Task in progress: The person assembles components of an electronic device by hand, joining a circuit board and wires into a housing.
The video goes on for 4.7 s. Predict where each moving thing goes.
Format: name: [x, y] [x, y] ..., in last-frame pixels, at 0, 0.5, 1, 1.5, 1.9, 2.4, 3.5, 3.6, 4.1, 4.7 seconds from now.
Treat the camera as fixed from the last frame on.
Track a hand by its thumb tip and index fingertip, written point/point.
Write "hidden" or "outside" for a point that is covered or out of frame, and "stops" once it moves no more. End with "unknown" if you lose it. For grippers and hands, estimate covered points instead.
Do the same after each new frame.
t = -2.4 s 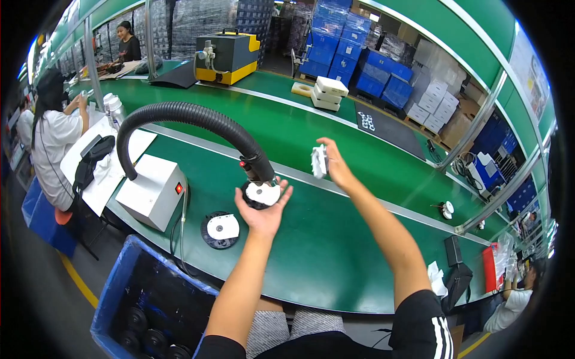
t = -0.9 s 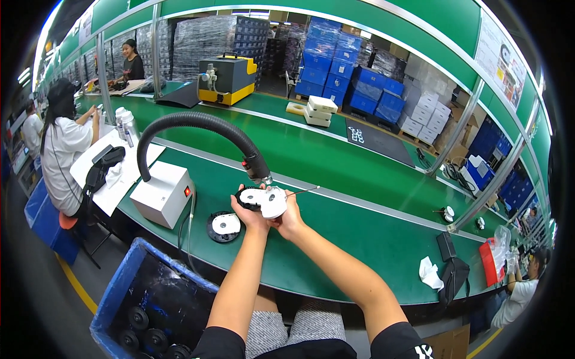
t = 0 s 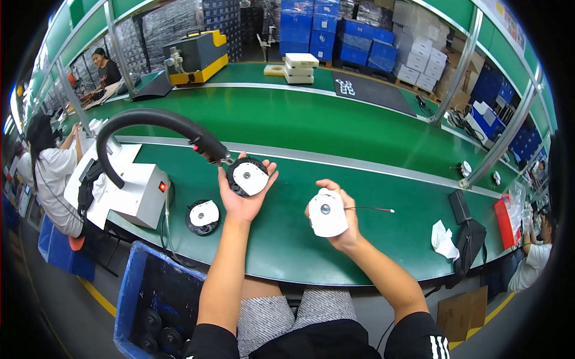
black round housing with white plate: [247, 177] [367, 163] [337, 189] [327, 201] [332, 199] [336, 197] [351, 153] [341, 142] [434, 170] [434, 170]
white plastic module with red wire: [327, 214] [366, 213] [344, 208] [331, 211] [335, 208] [343, 207] [357, 148] [344, 136] [437, 167] [437, 167]
left hand: [219, 168]/[245, 153] [282, 151]/[321, 145] [306, 179]/[328, 169] [328, 194]/[334, 178] [330, 199]/[336, 181] [331, 194]/[335, 181] [319, 138]/[339, 146] [310, 129]/[329, 130] [290, 136]/[292, 145] [292, 311]/[303, 310]
right hand: [338, 188]/[318, 183] [386, 185]/[360, 176] [361, 207]/[364, 180] [341, 214]/[350, 185] [340, 215]/[349, 186] [354, 216]/[356, 178] [379, 196]/[378, 179] [358, 200]/[359, 188] [350, 194]/[347, 189] [374, 180]/[335, 174]

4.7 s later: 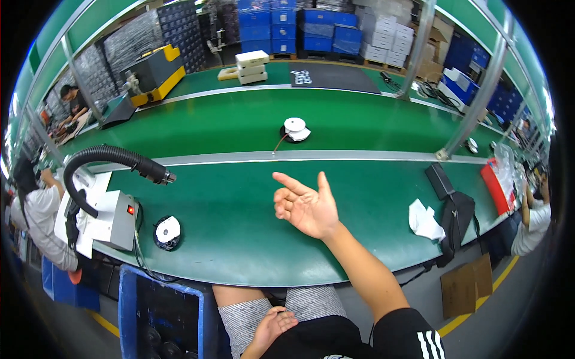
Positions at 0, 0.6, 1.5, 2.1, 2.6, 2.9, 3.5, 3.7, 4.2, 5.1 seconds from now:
white tissue: [424, 221] [424, 221] [406, 236] stops
left hand: [274, 312]/[285, 310] [303, 328]/[306, 321] [384, 246]/[390, 232] [392, 260]/[400, 249] stops
right hand: [324, 170]/[277, 173] [432, 237]/[443, 221] [419, 264]/[425, 247] [399, 267]/[408, 251] [406, 280]/[410, 263] [431, 292]/[425, 272] [440, 274]/[410, 259] [436, 265]/[404, 254] [423, 275]/[409, 263] [420, 280]/[412, 259]

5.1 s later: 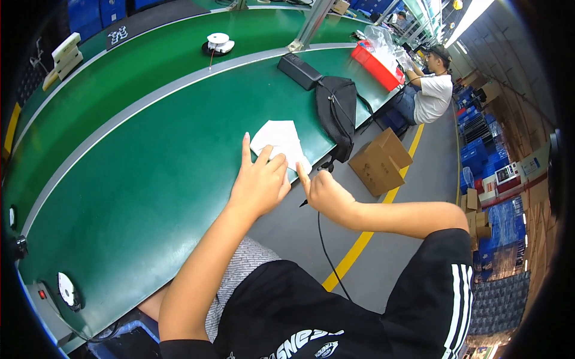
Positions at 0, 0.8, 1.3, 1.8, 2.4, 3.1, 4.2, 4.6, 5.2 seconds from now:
left hand: [283, 175]/[283, 163] [279, 177]/[285, 163] [278, 177]/[284, 163] [282, 169]/[286, 160] [274, 190]/[267, 206] [210, 285]/[216, 298] [175, 241]/[165, 238] [162, 242]/[157, 236] [152, 241]/[150, 234]
right hand: [326, 184]/[304, 166] [333, 174]/[297, 170] [321, 180]/[304, 170] [343, 192]/[297, 189] [320, 199]/[305, 228] [193, 243]/[210, 243] [206, 208]/[199, 197] [208, 204]/[202, 191] [195, 201]/[190, 189]

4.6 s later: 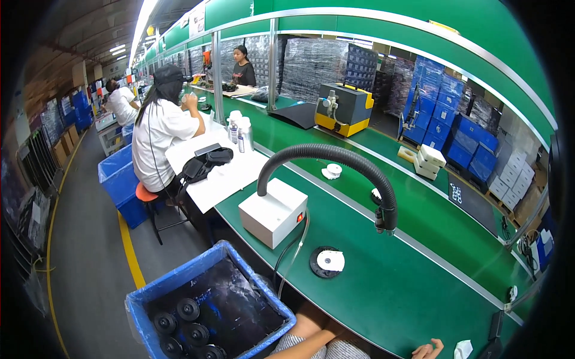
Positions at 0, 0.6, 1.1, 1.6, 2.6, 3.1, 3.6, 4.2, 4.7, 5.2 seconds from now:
left hand: [352, 322]/[352, 315] [350, 314]/[351, 309] [338, 320]/[320, 301] [353, 321]/[341, 307] [334, 330]/[326, 321] [317, 340]/[310, 334] [347, 341]/[343, 336] outside outside outside/[434, 357]
right hand: [427, 346]/[433, 339] [423, 339]/[428, 332] [425, 337]/[427, 333] [417, 341]/[417, 340] [417, 352]/[418, 347] [424, 344]/[422, 342] [412, 349]/[414, 342] [406, 346]/[406, 342] [417, 348]/[413, 343] [422, 345]/[419, 340]

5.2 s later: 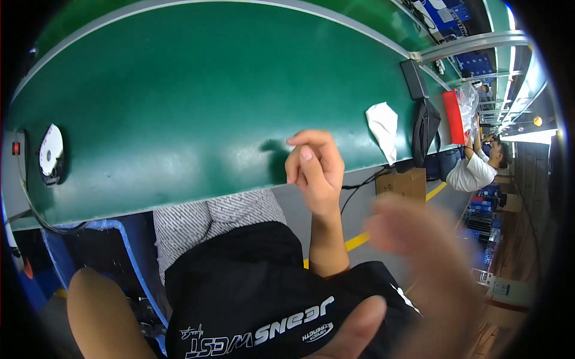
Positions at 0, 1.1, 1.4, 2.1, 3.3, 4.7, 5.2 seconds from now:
white plastic module with red wire: [112, 2] [112, 2] [112, 2] [112, 2] [112, 2] [305, 2] [208, 43]
left hand: [347, 229]/[344, 223] [407, 232]/[409, 222] [355, 174]/[355, 165] [306, 2]/outside [59, 121]/[89, 85] [85, 57]/[108, 26] [76, 68]/[101, 34]
right hand: [306, 149]/[292, 140] [301, 157]/[294, 145] [318, 153]/[307, 142] [292, 179]/[283, 168] [297, 166]/[288, 165] outside outside

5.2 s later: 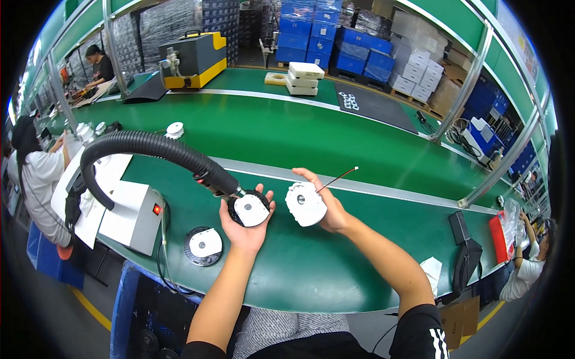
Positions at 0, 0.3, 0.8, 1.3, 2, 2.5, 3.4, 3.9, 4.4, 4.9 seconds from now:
black round housing with white plate: [249, 208] [243, 207] [241, 208] [239, 208] [290, 214] [303, 207] [304, 213] [316, 224] [318, 227] [319, 230]
white plastic module with red wire: [305, 204] [282, 214] [273, 205] [268, 211] [380, 244] [273, 208] [346, 238] [351, 216] [339, 222] [342, 222]
left hand: [221, 200]/[244, 186] [216, 202]/[239, 186] [216, 205]/[232, 187] [214, 205]/[232, 187] [268, 193]/[294, 187] [280, 193]/[297, 182] [280, 195]/[308, 185] [300, 217]/[317, 201] [307, 227]/[318, 206] [310, 233]/[319, 209]
right hand: [319, 177]/[296, 169] [289, 189]/[268, 179] [282, 180]/[260, 177] [279, 186]/[256, 183] [382, 215]/[355, 197] [286, 192]/[266, 187] [354, 209]/[317, 201] [333, 233]/[350, 198] [321, 242]/[330, 208] [323, 244]/[333, 210]

